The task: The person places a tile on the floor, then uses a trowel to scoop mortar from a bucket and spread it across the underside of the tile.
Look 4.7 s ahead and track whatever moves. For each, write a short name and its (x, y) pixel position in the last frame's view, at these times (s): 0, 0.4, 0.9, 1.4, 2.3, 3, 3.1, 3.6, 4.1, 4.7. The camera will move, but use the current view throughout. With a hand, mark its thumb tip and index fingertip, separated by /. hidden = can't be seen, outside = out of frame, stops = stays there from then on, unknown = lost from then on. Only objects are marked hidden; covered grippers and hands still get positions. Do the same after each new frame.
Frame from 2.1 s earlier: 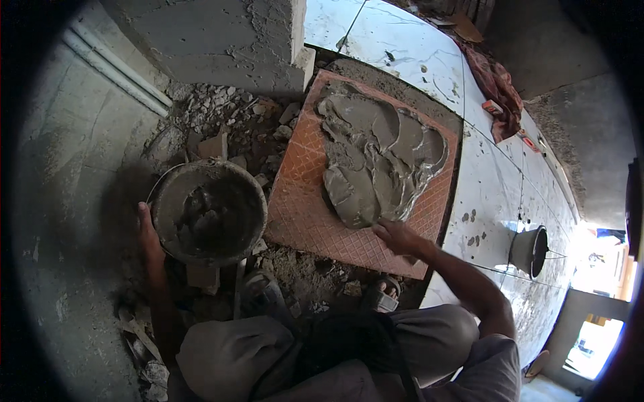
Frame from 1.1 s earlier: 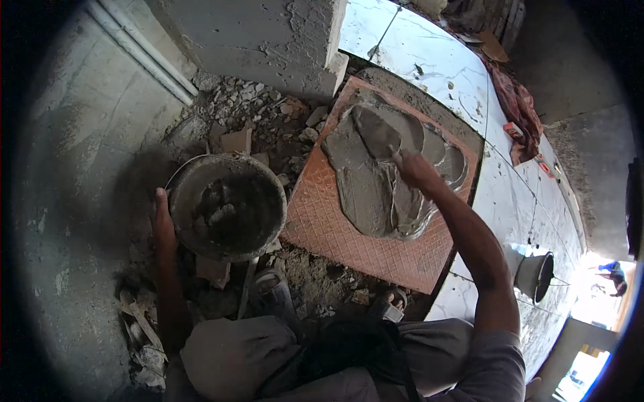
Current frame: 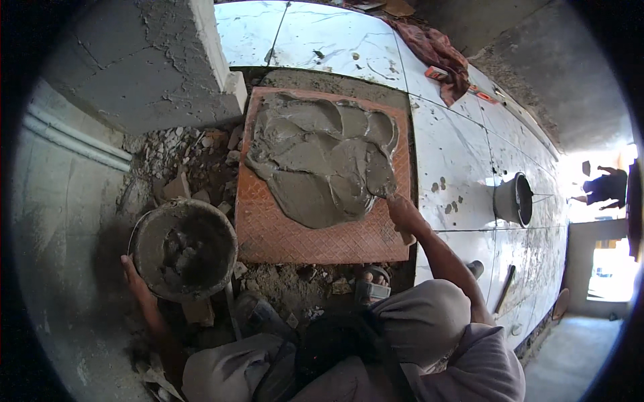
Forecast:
mortar-caked bucket with wire handle: (184, 250) (185, 249) (184, 251) (189, 246) (193, 239) (193, 251) (194, 247) (190, 247) (190, 249) (197, 256)
steel trowel with wooden handle: (380, 177) (380, 173) (383, 170) (360, 183) (191, 256) (196, 273) (210, 260) (197, 248) (212, 239) (227, 261)
left hand: (123, 257)/(133, 253) (122, 256)/(130, 254) (122, 258)/(131, 256) (125, 254)/(133, 251) (139, 238)/(151, 238) (138, 247)/(149, 246) (136, 245)/(148, 245) (134, 247)/(144, 244) (140, 247)/(152, 245) (147, 257)/(159, 253)
right hand: (391, 222)/(389, 203) (392, 200)/(392, 196) (390, 197)/(392, 195) (382, 219)/(388, 209) (221, 266)/(218, 260) (230, 276)/(230, 271) (243, 265)/(242, 257) (230, 248)/(218, 237) (239, 235)/(237, 227) (258, 261)/(257, 258)

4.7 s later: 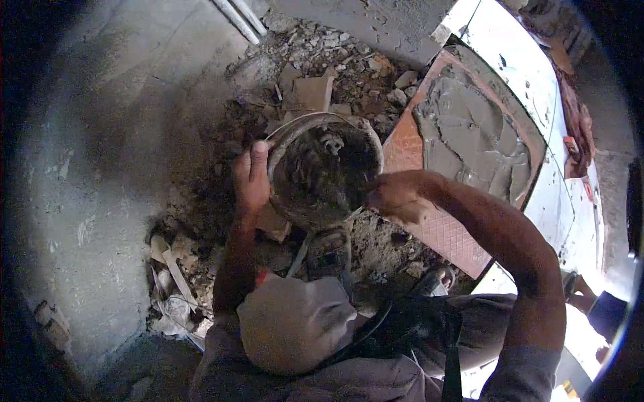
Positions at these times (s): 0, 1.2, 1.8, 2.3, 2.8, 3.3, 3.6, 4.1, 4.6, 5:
mortar-caked bucket with wire handle: (324, 171) (318, 152) (301, 162) (305, 152) (307, 148) (303, 150) (311, 149) (325, 145) (379, 172) (339, 150)
steel trowel with wooden handle: (342, 191) (317, 159) (302, 145) (314, 148) (319, 146) (311, 166) (331, 131) (340, 147) (364, 192) (434, 186)
left hand: (263, 142)/(274, 144) (245, 127)/(257, 130) (250, 132)/(256, 136) (258, 108)/(262, 116) (258, 102)/(264, 110) (256, 106)/(260, 115) (265, 103)/(269, 111) (246, 76)/(268, 87) (322, 98)/(327, 109) (243, 120)/(257, 123)
right hand: (377, 208)/(374, 204) (344, 181)/(345, 175) (326, 185)/(326, 174) (342, 169)/(340, 155) (347, 164)/(347, 151) (347, 176)/(346, 165) (359, 145)/(361, 134) (385, 165)/(384, 159) (405, 219)/(402, 220) (470, 232)/(460, 218)

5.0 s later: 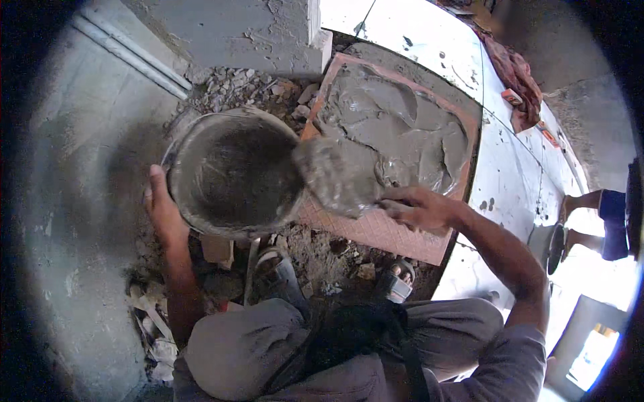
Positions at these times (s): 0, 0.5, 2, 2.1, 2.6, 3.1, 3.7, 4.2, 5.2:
mortar-caked bucket with wire handle: (236, 174) (207, 197) (206, 215) (207, 219) (206, 221) (212, 229) (214, 250) stops
steel trowel with wooden handle: (338, 181) (392, 181) (424, 221) (423, 222) (416, 211) (389, 163) (381, 141) (337, 175) (393, 194)
left hand: (152, 168)/(169, 168) (140, 225)/(152, 217) (146, 245)/(153, 239) (155, 250)/(149, 240) (150, 247)/(154, 244) (154, 263)/(155, 256) (155, 283)/(156, 270) (149, 279)/(163, 270) (147, 277)/(156, 262)
right hand: (391, 216)/(380, 206) (431, 205)/(430, 189) (427, 264)/(429, 255) (429, 268)/(429, 258) (437, 236)/(427, 239) (413, 201)/(415, 195) (401, 174)/(397, 168) (377, 182)/(378, 175) (429, 211)/(423, 209)

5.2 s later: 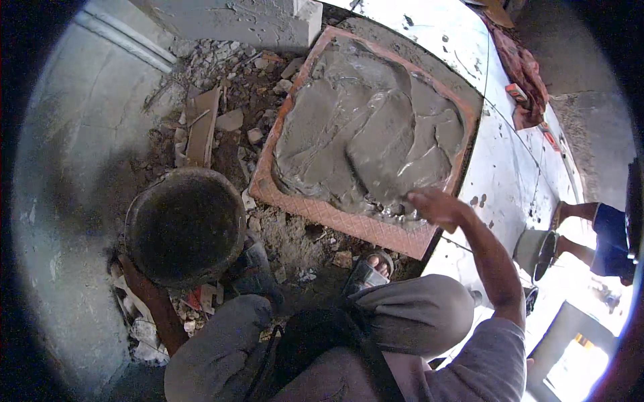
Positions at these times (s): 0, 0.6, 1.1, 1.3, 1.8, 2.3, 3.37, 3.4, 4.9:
mortar-caked bucket with wire handle: (186, 228) (180, 224) (184, 216) (186, 214) (186, 219) (190, 223) (200, 210) (203, 209) (189, 221)
steel trowel with wooden handle: (377, 181) (400, 213) (419, 181) (427, 136) (427, 152) (365, 115) (256, 183) (248, 196) (369, 217)
left hand: (121, 258)/(131, 242) (137, 257)/(121, 253) (118, 246)/(131, 239) (119, 246)/(131, 240) (124, 250)/(132, 243) (120, 247)/(138, 236) (122, 227)/(141, 215) (121, 228)/(142, 215) (119, 253)/(131, 238)
right hand: (414, 203)/(409, 200) (419, 250)/(422, 246) (437, 215)/(440, 207) (432, 175)/(432, 168) (426, 191)/(427, 181) (398, 141)/(399, 147) (341, 211)/(335, 197) (328, 216)/(323, 203) (413, 224)/(409, 214)

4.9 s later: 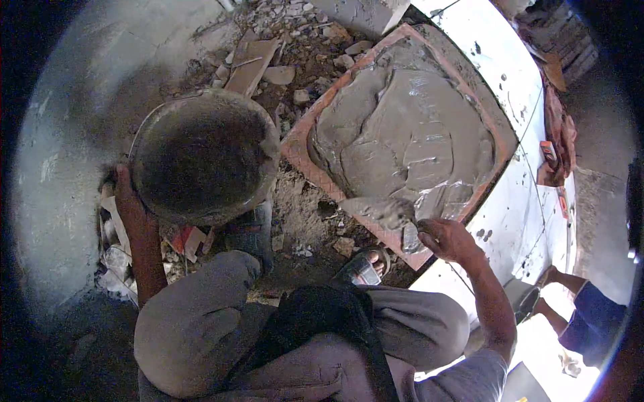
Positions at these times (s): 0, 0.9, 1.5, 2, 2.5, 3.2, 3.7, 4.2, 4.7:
mortar-caked bucket with wire handle: (204, 158) (203, 158) (202, 162) (204, 160) (201, 168) (199, 165) (204, 162) (216, 160) (220, 161)
steel trowel with wooden handle: (385, 212) (337, 174) (391, 148) (405, 117) (430, 82) (459, 149) (491, 164) (482, 167) (465, 150)
left hand: (118, 169)/(136, 158) (118, 169)/(138, 160) (120, 171)/(135, 160) (119, 170)/(137, 161) (119, 175)/(135, 162) (124, 166)/(139, 163) (130, 162)/(138, 163) (136, 155)/(145, 155) (138, 145)/(149, 149)
right hand: (425, 233)/(423, 222) (368, 194)/(371, 195) (415, 191)/(419, 183) (416, 164)/(424, 157) (423, 117)/(429, 113) (441, 177)/(442, 182) (487, 184)/(479, 182) (480, 200)/(476, 198) (470, 189)/(465, 190)

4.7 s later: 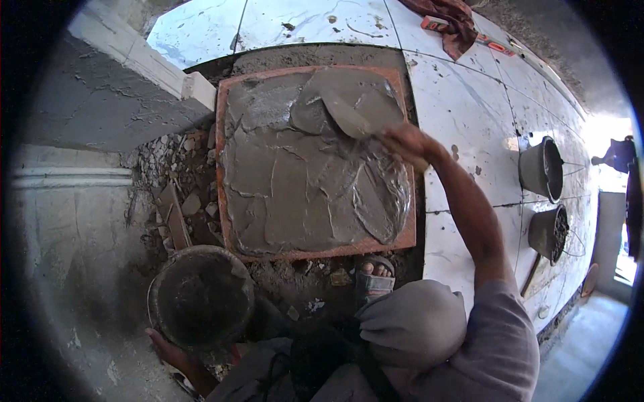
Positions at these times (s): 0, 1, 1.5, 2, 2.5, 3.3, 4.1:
mortar-caked bucket with wire handle: (202, 298) (195, 290) (194, 288) (196, 291) (195, 289) stops
steel trowel with wooden handle: (350, 119) (382, 201) (343, 165) (314, 127) (371, 181) (406, 174) (363, 162)
left hand: (148, 330)/(159, 325) (139, 319)/(152, 316) (139, 318)/(154, 311) (140, 320)/(153, 314) (139, 317)/(154, 308) stops
right hand: (386, 143)/(386, 145) (417, 226)/(417, 227) (359, 199)/(359, 201) (343, 160)/(344, 154) (396, 217)/(397, 219) (414, 218)/(423, 212) (375, 221)/(380, 207)

